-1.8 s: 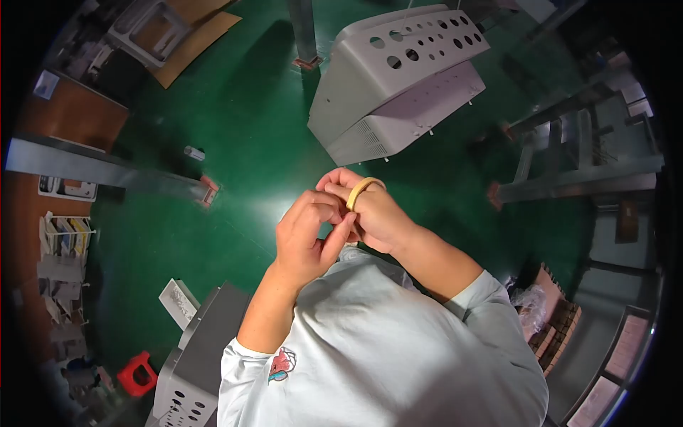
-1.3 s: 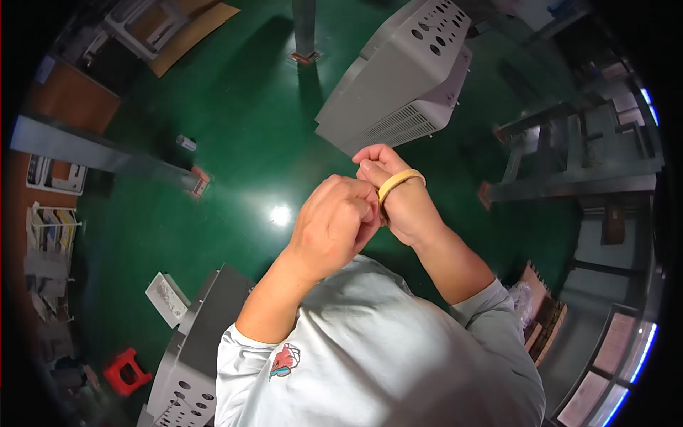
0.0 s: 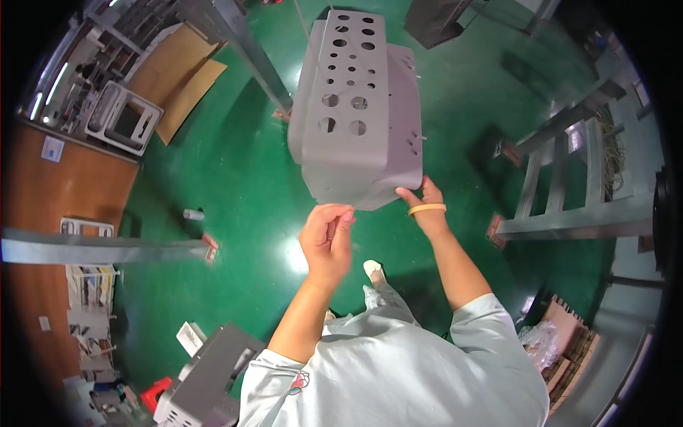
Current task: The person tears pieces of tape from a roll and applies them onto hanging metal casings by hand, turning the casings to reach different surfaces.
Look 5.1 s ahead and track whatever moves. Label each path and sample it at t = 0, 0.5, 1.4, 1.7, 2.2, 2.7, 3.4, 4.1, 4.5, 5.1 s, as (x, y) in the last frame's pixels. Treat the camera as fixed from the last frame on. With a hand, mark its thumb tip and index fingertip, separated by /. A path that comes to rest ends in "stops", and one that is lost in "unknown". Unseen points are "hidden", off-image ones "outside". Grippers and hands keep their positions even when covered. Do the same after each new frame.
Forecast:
gray perforated metal casing: (355, 115) (329, 124) (329, 124) (381, 68) (378, 67) (360, 113) (357, 93) stops
gray perforated metal casing: (208, 379) (208, 379) (208, 379) (208, 379) (208, 379) (208, 379) (208, 379) (171, 397) (164, 388) (173, 353)
yellow tape roll: (428, 208) (395, 254) (374, 215) (369, 161) (371, 134) (377, 162) (248, 398) (204, 398) (202, 409) outside
small piece of tape: (350, 217) (323, 219) (326, 181) (311, 102) hidden hidden hidden hidden hidden hidden
left hand: (349, 213)/(350, 210) (292, 239)/(320, 214) (323, 185)/(321, 185) (308, 105)/(306, 107) (325, 78)/(320, 79) (304, 190)/(298, 197) (250, 417)/(229, 402) (177, 417)/(167, 413) (165, 405)/(159, 396) (160, 390)/(153, 384)
right hand: (395, 191)/(405, 176) (353, 228)/(353, 218) (333, 191)/(323, 188) (347, 136)/(353, 129) (349, 114)/(349, 123) (356, 140)/(358, 134) (228, 381)/(210, 366) (186, 382)/(165, 356) (182, 385)/(168, 365) (187, 413)/(192, 404)

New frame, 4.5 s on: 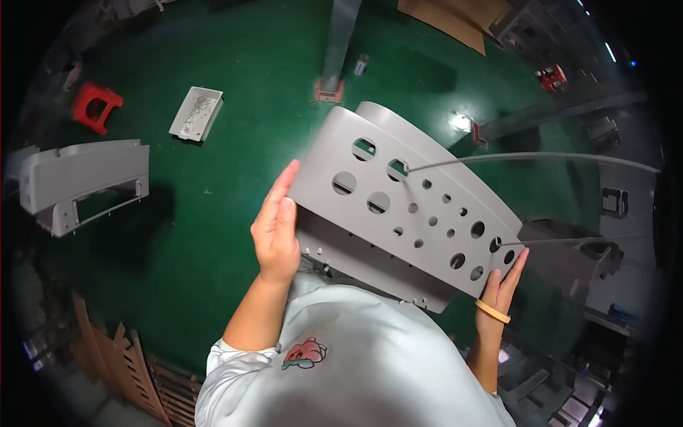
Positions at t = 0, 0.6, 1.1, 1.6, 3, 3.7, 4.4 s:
gray perforated metal casing: (403, 208) (400, 177) (386, 169) (407, 196) (399, 191) (406, 187) (469, 222)
yellow tape roll: (493, 312) (476, 355) (473, 344) (488, 348) (396, 260) (409, 277) (518, 325)
left hand: (289, 199)/(289, 170) (300, 164)/(301, 140) (286, 159)/(283, 141) (307, 193)/(321, 156) (338, 246)/(345, 217) (239, 270)/(243, 266) (82, 270)/(90, 272)
right hand: (496, 270)/(525, 249) (503, 311)/(529, 310) (505, 296)/(526, 303) (517, 304)/(531, 308) (425, 204)/(428, 193) (440, 214)/(444, 201) (540, 303)/(530, 298)

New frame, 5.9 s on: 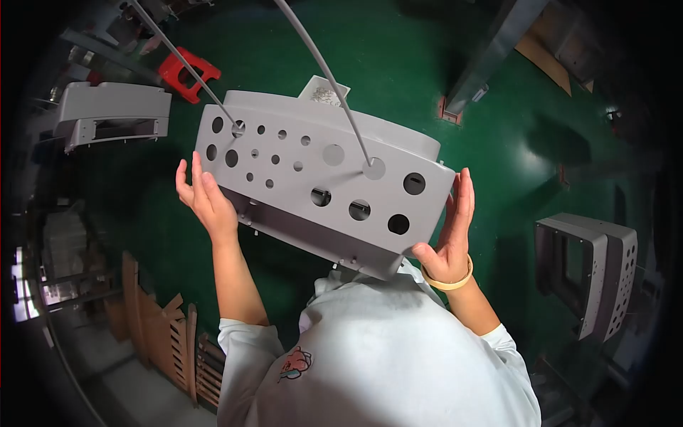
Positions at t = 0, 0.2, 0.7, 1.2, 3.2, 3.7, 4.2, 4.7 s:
gray perforated metal casing: (318, 181) (317, 163) (332, 113) (364, 116) (399, 136) (424, 168) (507, 223) (514, 221)
yellow tape roll: (448, 283) (443, 253) (415, 230) (414, 246) (359, 195) (445, 260) (538, 308) (489, 309)
left hand: (211, 173)/(198, 154) (208, 144)/(200, 130) (227, 83)/(240, 69) (260, 68)/(271, 50) outside (357, 21)/(370, 0) (315, 117)/(320, 125) (183, 195)/(186, 202)
right hand: (407, 251)/(463, 178) (393, 221)/(442, 147) (429, 167)/(459, 130) (434, 192)/(486, 177) (429, 183)/(453, 206) (490, 225)/(507, 239) (544, 271)/(557, 270) (497, 301)/(496, 303)

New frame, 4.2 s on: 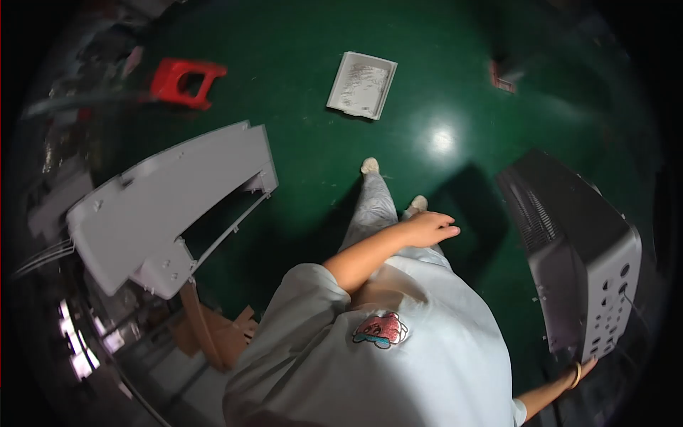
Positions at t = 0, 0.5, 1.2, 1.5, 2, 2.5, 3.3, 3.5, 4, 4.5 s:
gray perforated metal casing: (576, 256) (582, 248) (545, 333) stops
gray perforated metal casing: (171, 208) (171, 208) (171, 208) (184, 214) (182, 230) (198, 190) (252, 157) (258, 160) (270, 172) (290, 170)
yellow tape roll: (576, 375) (551, 348) (328, 260) (295, 278) (287, 271) (259, 314) (192, 360) (187, 371) (206, 387) (222, 388)
left hand: (456, 232)/(451, 223) (268, 273)/(274, 278) (139, 314)/(121, 309) (154, 326)/(108, 281) (153, 335)/(106, 288) (141, 318)/(114, 279) (100, 258)/(92, 237) (102, 260)/(93, 239) (106, 261)/(97, 236) (111, 254)/(100, 226)
right hand: (589, 353)/(596, 348) (557, 345)/(556, 341) (302, 247)/(305, 236) (268, 267)/(255, 245) (259, 272)/(239, 247) (217, 306)/(195, 272) (161, 322)/(181, 319) (157, 343)/(196, 346) (186, 357)/(230, 378) (215, 361)/(239, 376)

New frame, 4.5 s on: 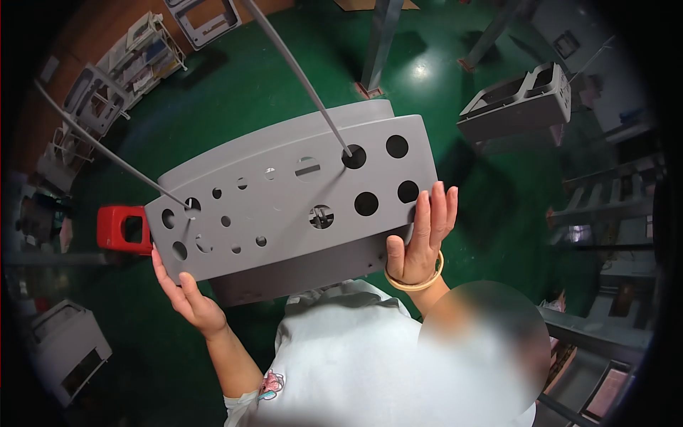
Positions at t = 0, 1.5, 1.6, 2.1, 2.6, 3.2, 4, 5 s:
gray perforated metal casing: (299, 205) (332, 183) (339, 179) (345, 174) (358, 168) (380, 157) (366, 130) (404, 148)
yellow tape roll: (415, 282) (475, 250) (485, 245) (490, 183) (493, 177) (499, 204) (451, 226) (507, 229)
left hand: (178, 274)/(155, 248) (222, 202)/(198, 167) (232, 198)/(208, 162) (244, 176)/(224, 147) (237, 163)/(234, 134) (268, 95)/(272, 74) (277, 86)/(292, 78) (317, 95)/(334, 70)
right hand: (390, 239)/(421, 191) (467, 205)/(468, 179) (477, 198)/(480, 174) (464, 147)/(464, 131) (471, 136)/(471, 128) (489, 159)/(499, 151) (481, 182)/(483, 187) (521, 182)/(519, 188)

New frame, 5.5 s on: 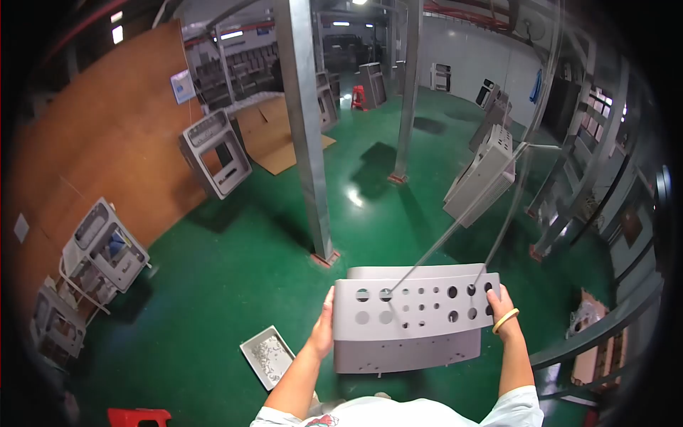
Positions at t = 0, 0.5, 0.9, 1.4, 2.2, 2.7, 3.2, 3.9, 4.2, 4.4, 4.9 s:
gray perforated metal casing: (411, 318) (403, 300) (406, 303) (421, 314) (413, 310) stops
yellow tape roll: (506, 319) (507, 293) (502, 325) (491, 353) (445, 421) outside outside outside outside outside outside
left hand: (324, 301)/(337, 288) (340, 298)/(357, 290) (398, 404)/(370, 357) (408, 402)/(378, 387) outside outside unknown
right hand: (487, 292)/(487, 286) (494, 268)/(488, 251) (488, 302)/(500, 279) (465, 348)/(492, 313) (463, 412)/(460, 405) outside outside outside outside outside outside

